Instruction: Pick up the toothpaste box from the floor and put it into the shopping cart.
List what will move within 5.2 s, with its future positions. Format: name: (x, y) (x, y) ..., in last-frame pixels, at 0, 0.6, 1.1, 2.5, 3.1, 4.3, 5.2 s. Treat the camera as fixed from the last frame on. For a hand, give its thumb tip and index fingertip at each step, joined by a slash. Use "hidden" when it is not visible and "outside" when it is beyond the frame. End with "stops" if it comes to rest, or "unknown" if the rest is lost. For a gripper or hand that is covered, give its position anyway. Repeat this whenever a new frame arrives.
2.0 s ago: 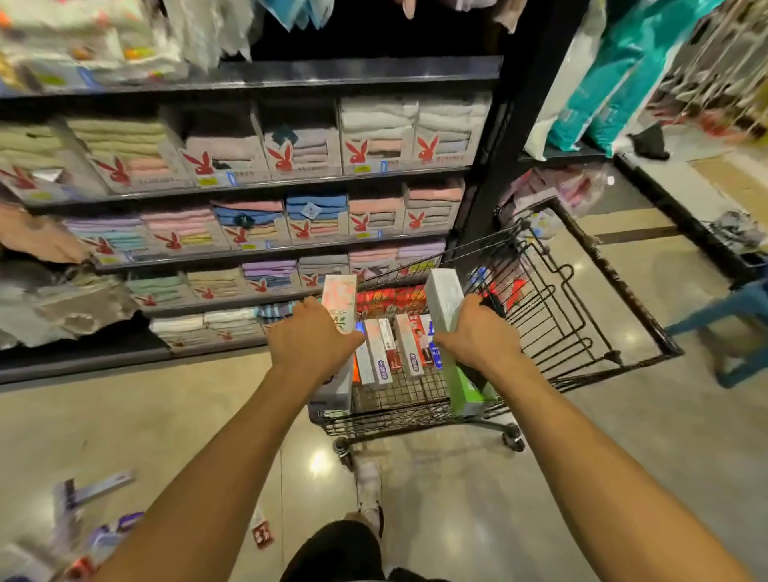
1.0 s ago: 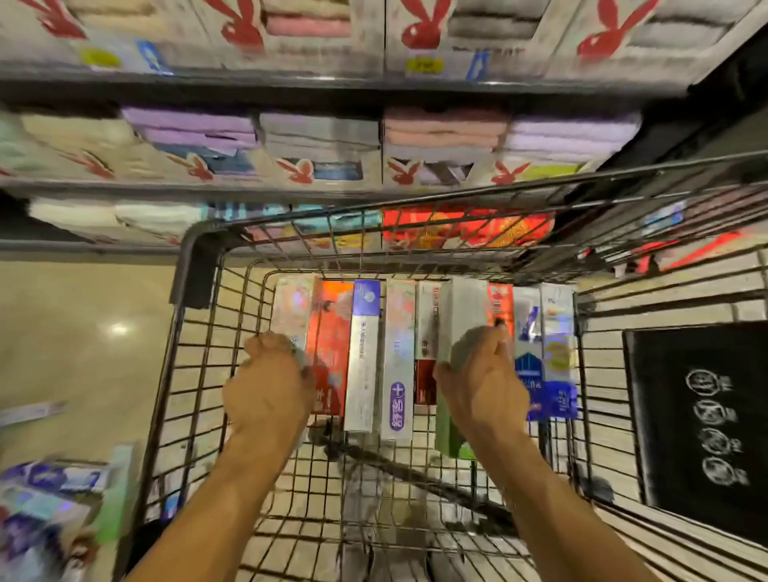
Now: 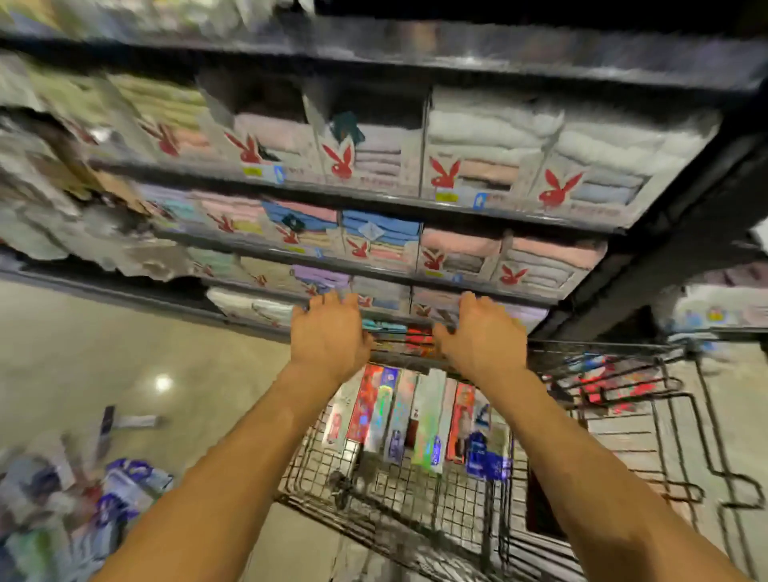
white and maroon SP-4 toothpaste box: hidden (193, 521) (193, 521) (193, 521) (191, 520) outside outside
white and maroon SP-4 toothpaste box: (233, 525) (233, 525) (233, 525) (233, 525) (233, 519) outside outside
left hand: (367, 330)/(346, 308) outside outside (170, 528)/(160, 523) (199, 517)/(184, 511) outside outside/(204, 556)
right hand: (436, 324)/(465, 311) outside/(8, 334) outside (205, 528)/(223, 510) (224, 523)/(240, 512) outside outside

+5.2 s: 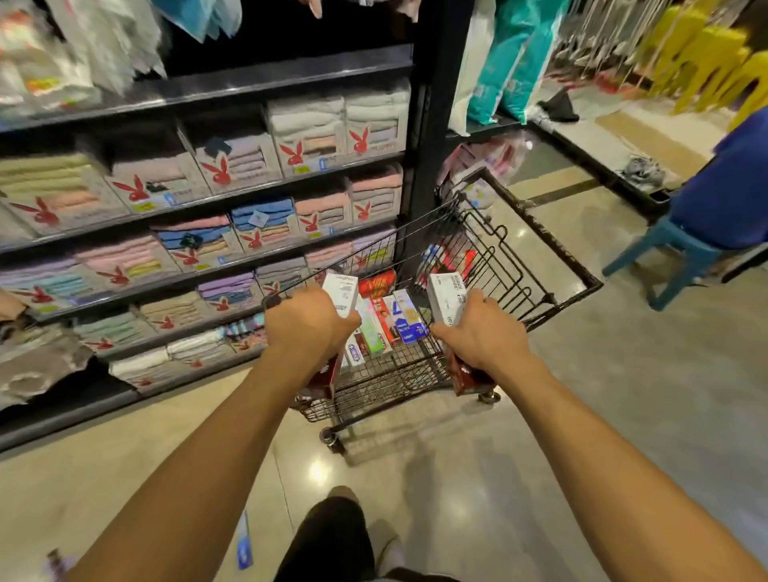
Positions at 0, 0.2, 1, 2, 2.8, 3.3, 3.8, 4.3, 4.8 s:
white and maroon SP-4 toothpaste box: (330, 334) (327, 298) (332, 331) (334, 342) stops
white and maroon SP-4 toothpaste box: (458, 330) (450, 293) (390, 308) (388, 315) stops
left hand: (358, 309)/(313, 303) (350, 275)/(312, 276) (339, 312)/(316, 319) (339, 302)/(321, 300) (258, 224)/(214, 232) outside outside outside outside
right hand: (432, 323)/(471, 301) (429, 288)/(460, 271) (382, 303)/(393, 303) (382, 300)/(390, 293) (281, 194)/(273, 173) (37, 537)/(8, 492) outside outside/(3, 564) (145, 579)/(138, 557)

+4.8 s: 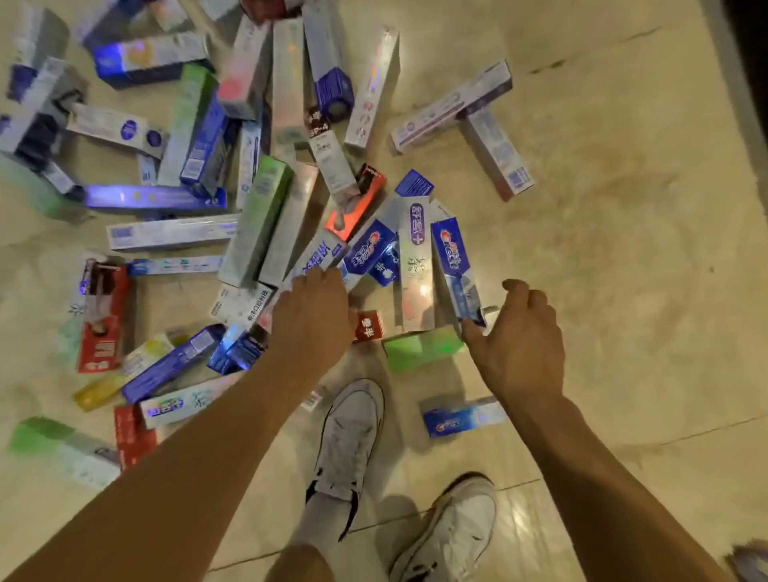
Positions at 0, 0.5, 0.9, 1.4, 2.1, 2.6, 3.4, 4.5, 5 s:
blue Crest toothpaste box: (354, 266) (349, 270) (362, 249) hidden hidden hidden hidden hidden hidden
blue Crest toothpaste box: (457, 270) (456, 272) (524, 259) hidden hidden hidden hidden outside hidden
left hand: (355, 307)/(335, 280) (362, 290)/(336, 263) (375, 276)/(339, 237) unknown
right hand: (464, 325)/(505, 294) (441, 292)/(469, 281) (506, 293)/(544, 274) unknown

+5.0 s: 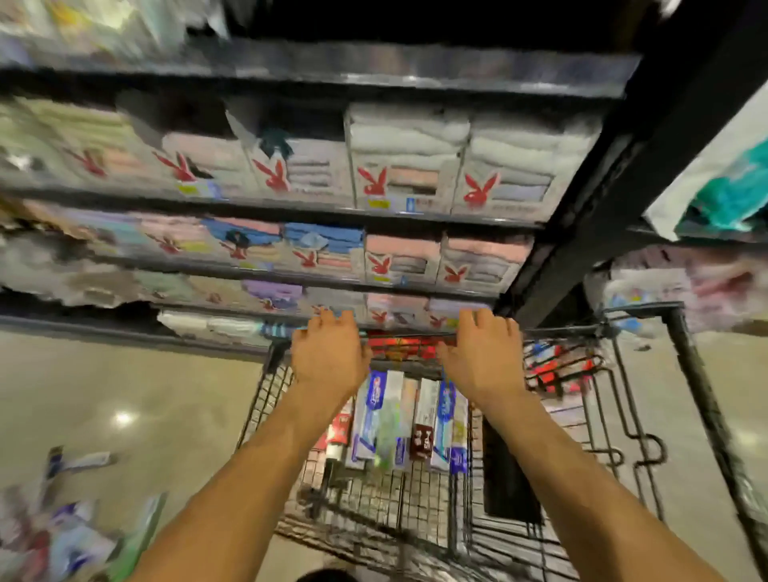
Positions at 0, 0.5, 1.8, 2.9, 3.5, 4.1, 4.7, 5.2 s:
white and pink tea toothpaste box: hidden hidden outside (76, 533) (71, 529) outside outside outside
small light blue toothpaste box: (154, 547) (154, 547) (154, 547) (179, 534) (163, 520) outside outside outside
left hand: (367, 343)/(344, 320) outside outside (100, 524)/(66, 536) (86, 527)/(49, 530) outside outside outside
right hand: (443, 347)/(465, 333) (55, 357)/(93, 282) outside (162, 535)/(190, 527) (151, 527)/(169, 510) outside outside outside

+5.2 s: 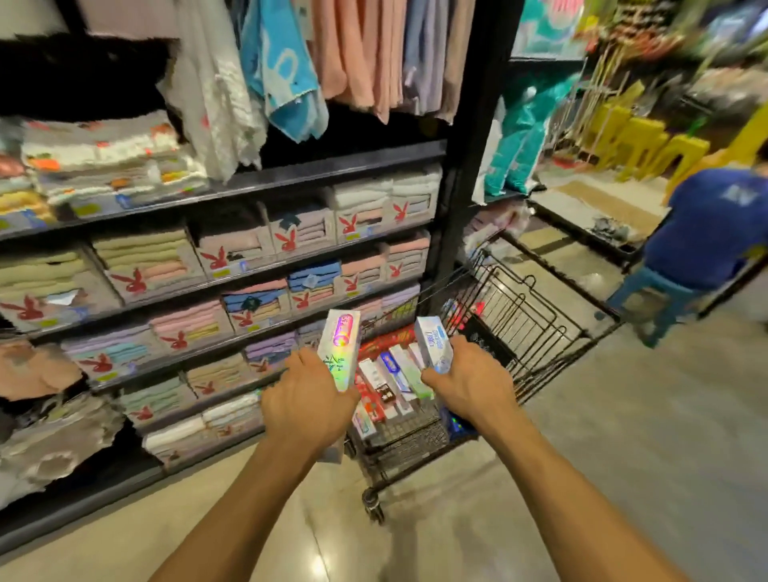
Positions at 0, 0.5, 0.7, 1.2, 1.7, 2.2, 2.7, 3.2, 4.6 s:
white and pink tea toothpaste box: (336, 370) (409, 321) (401, 302) (398, 310) (392, 360) (389, 371) (395, 368) (398, 377) (398, 377)
small light blue toothpaste box: (442, 370) (513, 328) (492, 312) (467, 310) (451, 347) (445, 355) stops
left hand: (356, 380)/(313, 363) (430, 321)/(393, 321) (419, 302)/(385, 300) (407, 312)/(391, 313) (402, 361)/(387, 362) (403, 375)/(386, 376) (411, 373)/(390, 373) (417, 283)/(394, 279) outside
right hand: (423, 369)/(448, 354) (499, 325)/(515, 315) (483, 308)/(496, 297) (462, 308)/(470, 298) (446, 345)/(452, 336) (441, 353)/(447, 345) (440, 350)/(448, 342) (439, 279)/(441, 272) outside

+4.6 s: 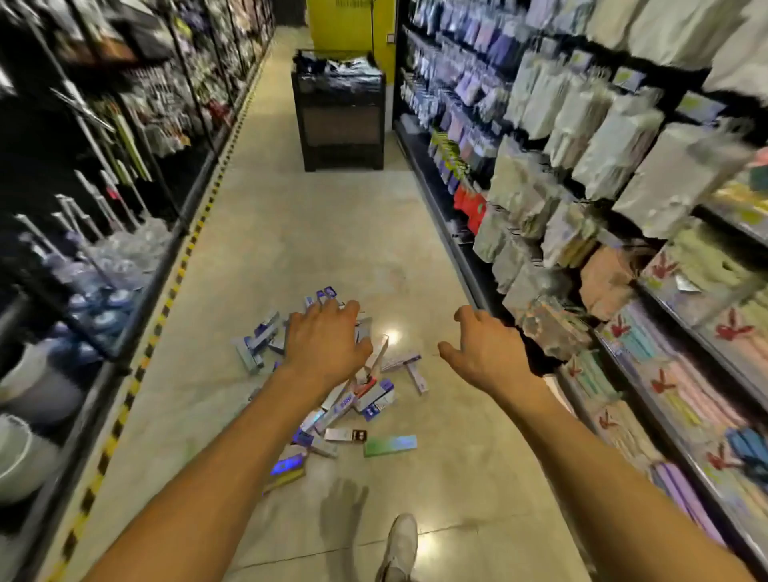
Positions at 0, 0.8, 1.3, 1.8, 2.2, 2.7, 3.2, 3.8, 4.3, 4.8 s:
white and maroon SP-4 toothpaste box: (346, 434) (346, 434) (346, 434) (345, 437) (352, 411) (365, 319) (397, 246) (538, 351) outside outside
green and silver toothpaste box: (390, 445) (390, 445) (390, 445) (391, 446) (391, 426) (411, 340) (444, 285) (571, 455) outside outside
left hand: (369, 335)/(353, 306) (335, 320)/(329, 305) (347, 400)/(346, 387) (337, 440)/(342, 431) (353, 420)/(346, 410) (371, 326)/(355, 319) (403, 254)/(389, 247) (538, 368)/(522, 341) outside outside
right hand: (439, 342)/(459, 320) (381, 325)/(394, 314) (376, 411)/(383, 397) (392, 455)/(388, 441) (386, 433)/(394, 423) (402, 335)/(418, 335) (430, 273)/(456, 278) (564, 413)/(608, 461) outside outside

